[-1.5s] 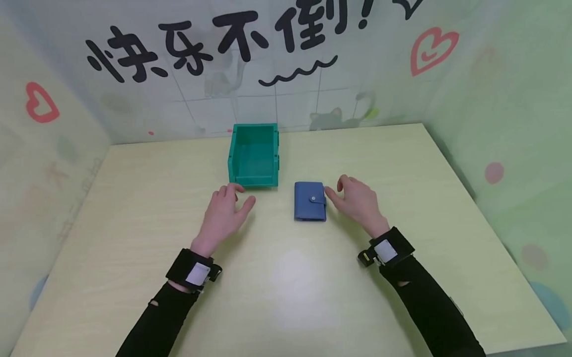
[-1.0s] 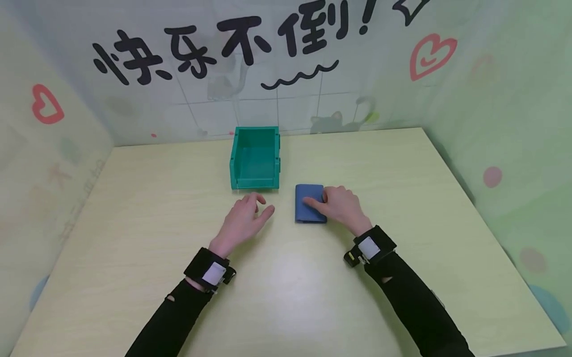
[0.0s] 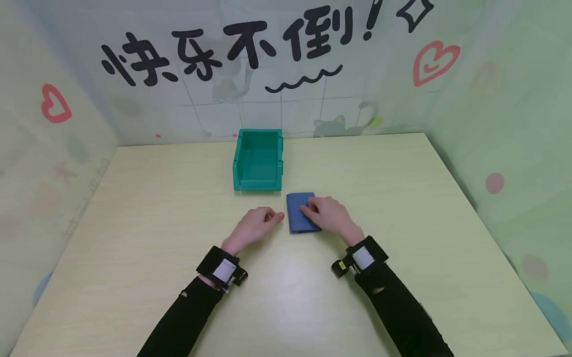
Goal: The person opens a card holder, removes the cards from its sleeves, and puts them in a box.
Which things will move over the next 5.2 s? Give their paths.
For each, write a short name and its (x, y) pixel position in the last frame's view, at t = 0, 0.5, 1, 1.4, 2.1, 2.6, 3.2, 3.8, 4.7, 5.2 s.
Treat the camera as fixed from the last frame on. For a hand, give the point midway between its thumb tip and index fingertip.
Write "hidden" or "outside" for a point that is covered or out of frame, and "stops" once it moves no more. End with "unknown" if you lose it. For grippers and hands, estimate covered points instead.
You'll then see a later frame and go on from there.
blue card holder: (302, 212) (297, 224) (297, 228) (297, 229) stops
left hand: (278, 217) (280, 225) (279, 229) (280, 229) (282, 231) (284, 231) (284, 231) (285, 228) (302, 212) (301, 207)
right hand: (304, 212) (299, 222) (298, 224) (299, 226) (301, 226) (303, 226) (315, 220) (321, 217) (319, 215) (312, 216)

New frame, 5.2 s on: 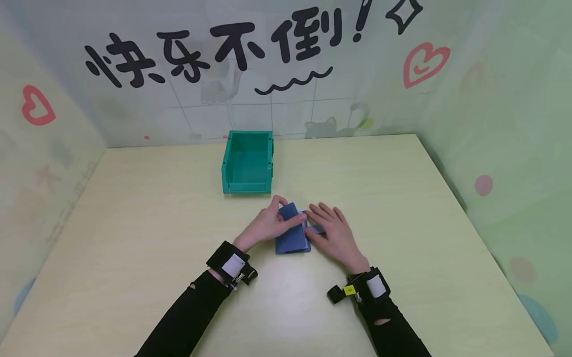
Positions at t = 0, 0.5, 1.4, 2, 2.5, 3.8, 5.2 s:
blue card holder: (292, 231) (290, 233) (276, 234) stops
black VIP card: hidden (288, 232) (288, 232) (288, 232) (288, 232) (280, 232) (258, 205)
left hand: (291, 210) (279, 209) (256, 216) (251, 217) (261, 226) (268, 228) (250, 197)
right hand: (302, 219) (299, 221) (297, 223) (296, 223) (289, 225) stops

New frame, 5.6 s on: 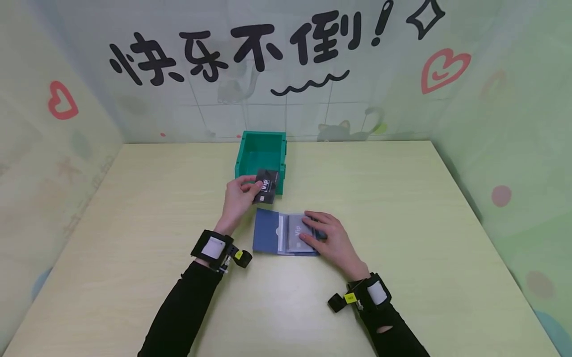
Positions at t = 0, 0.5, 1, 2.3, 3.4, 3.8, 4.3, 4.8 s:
black VIP card: (265, 186) (266, 170) (268, 168) (273, 175) stops
left hand: (258, 180) (256, 164) (258, 161) (267, 179) (280, 200) (287, 237) stops

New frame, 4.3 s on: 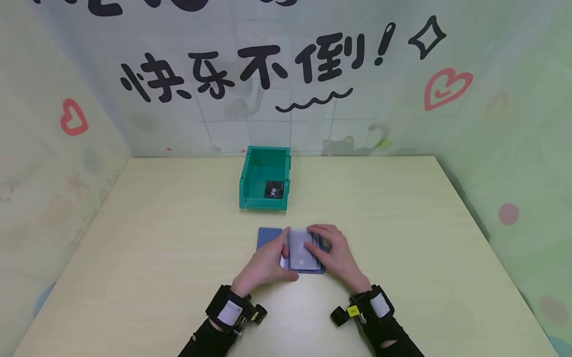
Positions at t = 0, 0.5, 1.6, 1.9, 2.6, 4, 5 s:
black VIP card: hidden hidden (300, 246) (300, 246) (300, 246) (296, 243) (287, 242)
left hand: (290, 248) (289, 248) (269, 232) (265, 231) (280, 237) (282, 240) (277, 242)

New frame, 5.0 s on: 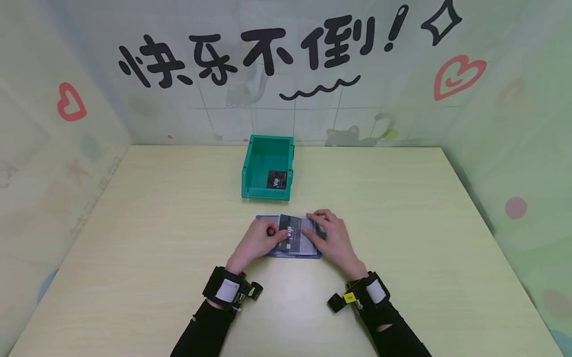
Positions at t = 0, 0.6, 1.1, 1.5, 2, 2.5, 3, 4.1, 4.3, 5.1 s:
black VIP card: (290, 234) (279, 228) (271, 198) (275, 178) (277, 173) (278, 175) (281, 178) stops
left hand: (280, 234) (271, 222) (264, 192) (266, 173) (268, 164) (274, 170) (273, 179) (276, 209) (277, 230) (275, 228)

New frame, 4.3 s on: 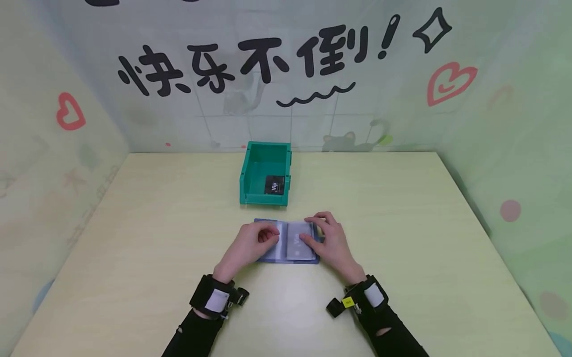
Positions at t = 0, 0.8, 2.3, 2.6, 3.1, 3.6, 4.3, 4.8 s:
left hand: (275, 234) (273, 233) (261, 230) (265, 227) (283, 232) stops

